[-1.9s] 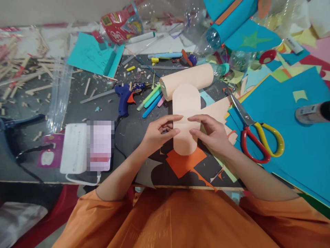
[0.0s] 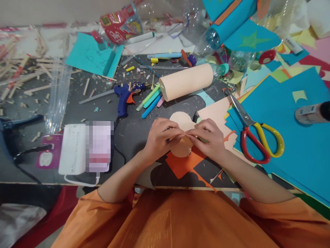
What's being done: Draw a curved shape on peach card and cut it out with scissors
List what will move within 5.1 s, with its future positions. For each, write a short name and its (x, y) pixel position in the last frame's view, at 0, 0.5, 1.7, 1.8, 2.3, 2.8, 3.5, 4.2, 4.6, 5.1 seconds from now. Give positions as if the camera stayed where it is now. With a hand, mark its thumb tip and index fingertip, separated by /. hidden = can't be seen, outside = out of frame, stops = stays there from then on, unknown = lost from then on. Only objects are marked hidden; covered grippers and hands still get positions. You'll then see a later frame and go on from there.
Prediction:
peach card cutout with rounded ends: (181, 134) (183, 131) (184, 129) (185, 128) (184, 127) (183, 128) (182, 136) (182, 130) (169, 120) (173, 127)
left hand: (183, 134)/(184, 135) (179, 129)/(177, 128) (180, 129)/(172, 111) (179, 126)/(171, 111) (183, 129)/(184, 125) (178, 128)/(180, 127) (172, 127)/(178, 128) (180, 132)/(187, 126) (163, 124)/(173, 114) (170, 130)/(175, 116)
right hand: (187, 133)/(184, 136) (192, 128)/(189, 132) (192, 131)/(183, 128) (192, 130)/(184, 125) (190, 129)/(185, 123) (190, 128)/(185, 128) (191, 130)/(186, 130) (191, 125)/(188, 122) (239, 137)/(237, 120) (247, 137)/(252, 119)

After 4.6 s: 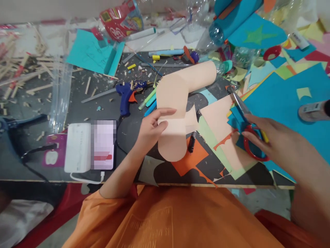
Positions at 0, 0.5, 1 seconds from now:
peach card cutout with rounded ends: (172, 119) (176, 126) (175, 126)
left hand: (165, 123)/(176, 113) (173, 128)/(177, 115) (173, 130)/(177, 115)
right hand: (242, 135)/(240, 118) (249, 135)/(254, 117) (252, 138)/(249, 126)

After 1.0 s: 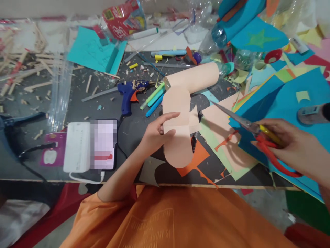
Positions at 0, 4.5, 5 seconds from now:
peach card cutout with rounded ends: (177, 126) (184, 132) (183, 132)
left hand: (175, 130)/(179, 115) (182, 139)/(187, 116) (182, 140)/(187, 116)

